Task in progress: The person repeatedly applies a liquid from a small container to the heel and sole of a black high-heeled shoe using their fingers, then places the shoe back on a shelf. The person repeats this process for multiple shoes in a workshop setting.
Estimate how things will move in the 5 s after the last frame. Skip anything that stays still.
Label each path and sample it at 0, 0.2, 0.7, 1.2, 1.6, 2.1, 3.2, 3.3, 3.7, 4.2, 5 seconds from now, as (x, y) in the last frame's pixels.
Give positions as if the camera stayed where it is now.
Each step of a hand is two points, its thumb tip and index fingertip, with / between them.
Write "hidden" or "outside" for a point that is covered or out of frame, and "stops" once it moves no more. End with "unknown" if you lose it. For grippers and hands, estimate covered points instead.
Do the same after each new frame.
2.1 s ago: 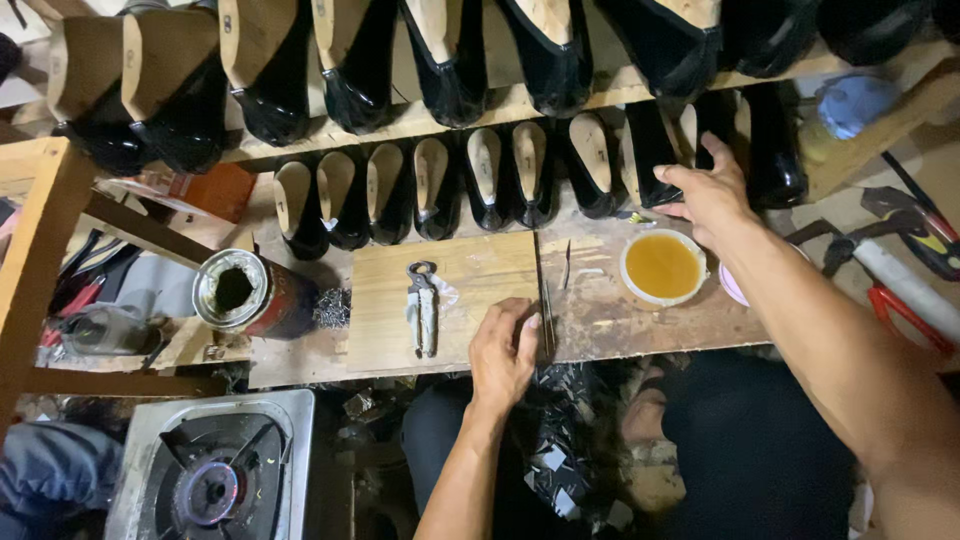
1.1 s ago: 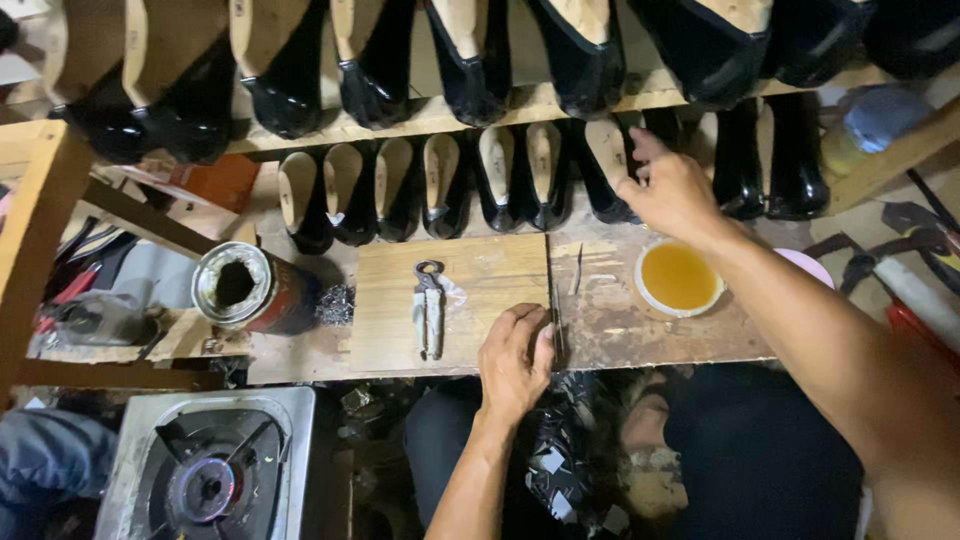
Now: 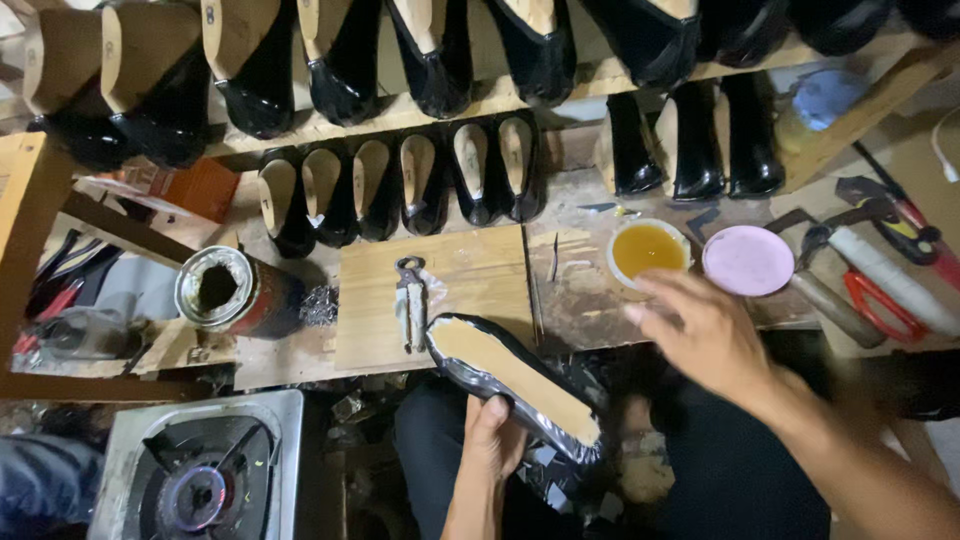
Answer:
black high-heeled shoe on wooden last: (514, 386) (536, 403) (565, 395) (589, 385) (578, 370) (583, 376) (599, 442) (600, 439) (580, 416) (563, 414) (592, 432)
left hand: (500, 397)/(507, 351) (511, 400)/(514, 351) (526, 361)/(533, 314) (553, 355)/(555, 308) (543, 342)/(538, 297) (553, 359)/(543, 309) (583, 412)/(584, 350) (584, 416)/(584, 352) (553, 403)/(545, 338) (527, 386)/(543, 337) (566, 409)/(576, 346)
right hand: (630, 313)/(636, 279) (634, 304)/(648, 258) (635, 389)/(619, 361) (615, 467)/(584, 402) (601, 519)/(577, 472) (609, 483)/(581, 454) (633, 417)/(609, 389) (631, 409)/(607, 384) (649, 353)/(636, 332) (646, 297)/(661, 258) (596, 407)/(585, 344)

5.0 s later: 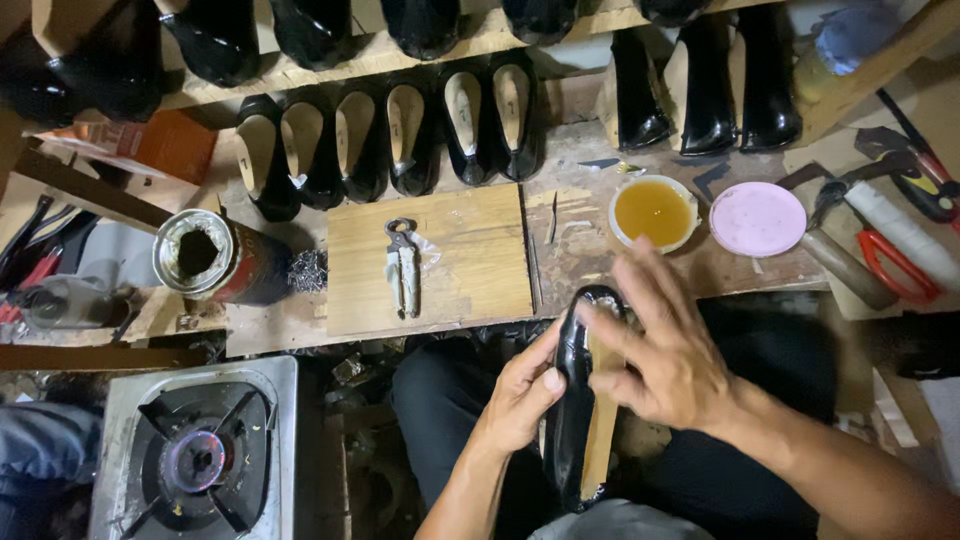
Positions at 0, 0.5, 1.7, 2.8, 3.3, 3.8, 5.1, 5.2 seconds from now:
black high-heeled shoe on wooden last: (588, 397) (584, 399) (582, 401) (560, 359) (561, 363) (546, 336) (570, 331) (569, 330)
left hand: (562, 376)/(573, 312) (573, 389)/(574, 320) (570, 386)/(569, 317) (516, 369)/(516, 309) (454, 343)/(543, 319) (489, 340)/(524, 295) (521, 328)/(549, 291) (524, 323)/(550, 290)
right hand: (592, 374)/(582, 311) (609, 389)/(585, 362) (602, 374)/(582, 348) (630, 355)/(608, 313) (668, 299)/(652, 255) (653, 253)/(668, 240) (575, 431)/(548, 396) (575, 432)/(548, 387)

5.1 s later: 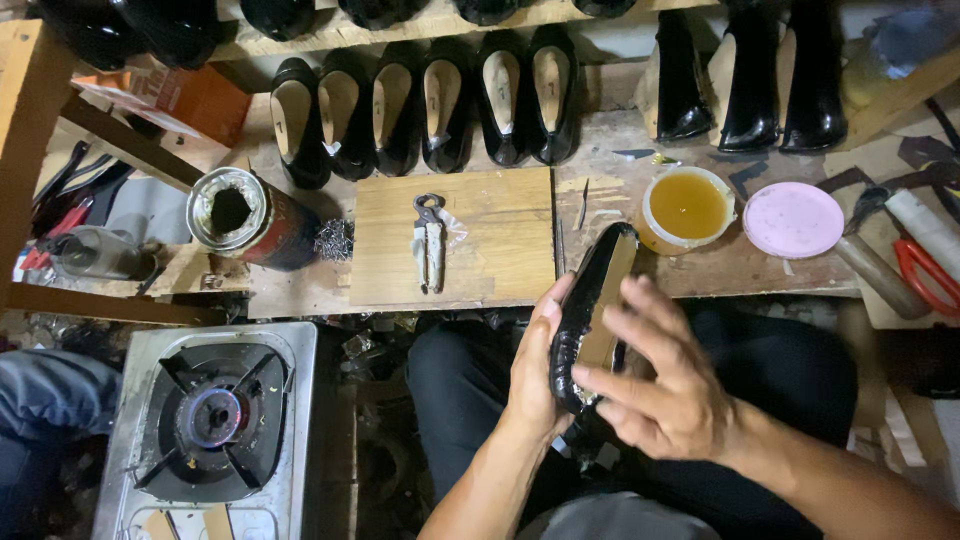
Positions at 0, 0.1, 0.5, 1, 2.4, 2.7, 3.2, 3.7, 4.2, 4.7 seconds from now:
black high-heeled shoe on wooden last: (594, 318) (593, 317) (596, 326) (597, 322) (592, 321) (589, 325) (570, 328) (576, 346) (599, 343) (598, 340)
left hand: (546, 310)/(574, 277) (549, 307)/(576, 276) (546, 302)/(581, 284) (547, 303)/(577, 280) (559, 322)/(568, 277) (552, 316)/(566, 280) (519, 332)/(536, 297) (529, 335)/(554, 290) (557, 333)/(575, 289) (556, 339)/(568, 287)
right hand: (596, 414)/(571, 378) (597, 415)/(572, 370) (595, 436)/(563, 392) (599, 447)/(578, 415) (602, 438)/(583, 405) (595, 438)/(579, 410) (653, 253)/(672, 209) (673, 296)/(662, 282) (606, 406)/(581, 355) (598, 438)/(574, 408)

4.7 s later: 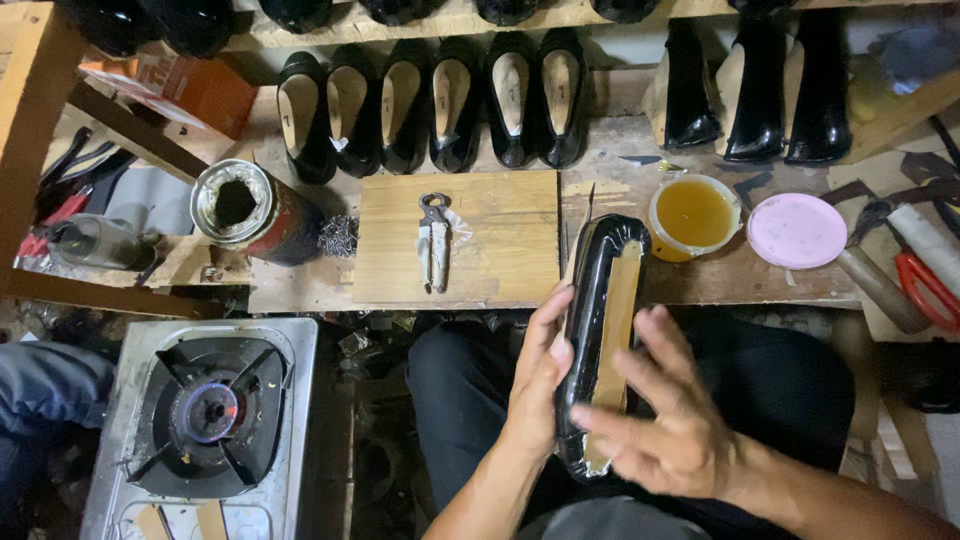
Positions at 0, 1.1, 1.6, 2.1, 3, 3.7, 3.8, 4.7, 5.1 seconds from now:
black high-heeled shoe on wooden last: (603, 345) (581, 370) (577, 373) (599, 380) (598, 377) (592, 376) (578, 381) stops
left hand: (561, 343)/(573, 290) (539, 366)/(560, 305) (537, 366)/(558, 315) (565, 377)/(575, 320) (572, 385)/(579, 325) (554, 372)/(568, 319) (536, 367)/(565, 319) (539, 373)/(573, 323) (541, 379)/(567, 323)
right hand: (601, 443)/(578, 413) (671, 267)/(678, 225) (681, 258)/(684, 258) (629, 332)/(622, 291) (644, 326)/(636, 298) (641, 317)/(644, 285) (660, 300)/(673, 270) (640, 339)/(633, 290) (636, 333)/(631, 288)

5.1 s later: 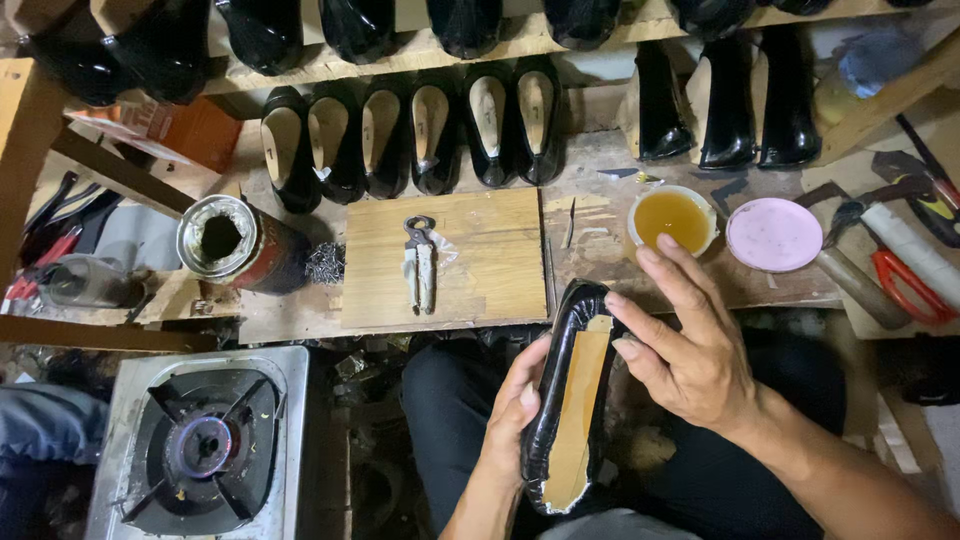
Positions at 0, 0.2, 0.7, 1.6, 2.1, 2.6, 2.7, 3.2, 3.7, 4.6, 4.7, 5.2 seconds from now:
black high-heeled shoe on wooden last: (570, 396) (568, 392) (569, 390) (551, 397) (543, 388) (582, 384) (575, 375) (578, 361) (556, 328) (568, 341) (573, 345) (563, 381)
left hand: (531, 395)/(555, 337) (532, 391)/(551, 336) (541, 390)/(550, 335) (509, 377)/(551, 322) (492, 370)/(531, 315) (527, 371)/(567, 314) (526, 361)/(563, 306) (531, 338)/(559, 290) (512, 303)/(534, 265) (544, 310)/(548, 276) (548, 312)/(553, 278) (523, 336)/(561, 314)
right hand: (621, 345)/(612, 301) (617, 340)/(611, 299) (610, 338)/(603, 299) (611, 352)/(595, 312) (652, 264)/(674, 226) (644, 336)/(609, 308) (617, 359)/(583, 332) (607, 357)/(579, 318) (596, 425)/(576, 382) (590, 462)/(568, 429) (592, 456)/(569, 424) (637, 399)/(633, 314)

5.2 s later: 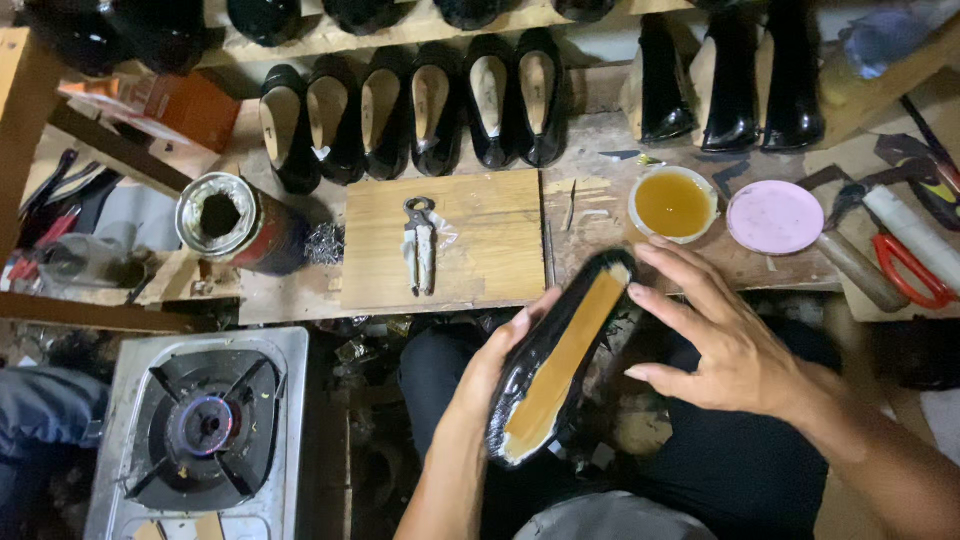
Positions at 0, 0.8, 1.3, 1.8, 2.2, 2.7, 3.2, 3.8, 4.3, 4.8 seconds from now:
black high-heeled shoe on wooden last: (561, 357) (546, 308) (608, 97) (596, 89) stops
black high-heeled shoe on wooden last: (540, 102) (540, 102) (540, 102) (540, 102) (540, 102) (540, 102) (531, 100) (538, 170) (556, 381) (552, 404)
left hand: (522, 316)/(560, 297) (439, 290)/(527, 291) (482, 254)/(483, 248) (490, 255)/(486, 249) (492, 257)/(487, 249) (496, 263)/(489, 249) (500, 260)/(490, 247) (502, 264)/(489, 242) (526, 342)/(546, 325) (519, 371)/(571, 369)
right hand: (635, 379)/(632, 293) (630, 367)/(614, 278) (603, 128)/(653, 75) (577, 98)/(632, 53) (584, 101)/(638, 59) (545, 115)/(575, 39) (509, 108)/(535, 18) (578, 196)/(603, 129) (657, 248)/(677, 203) (662, 253)/(681, 229)

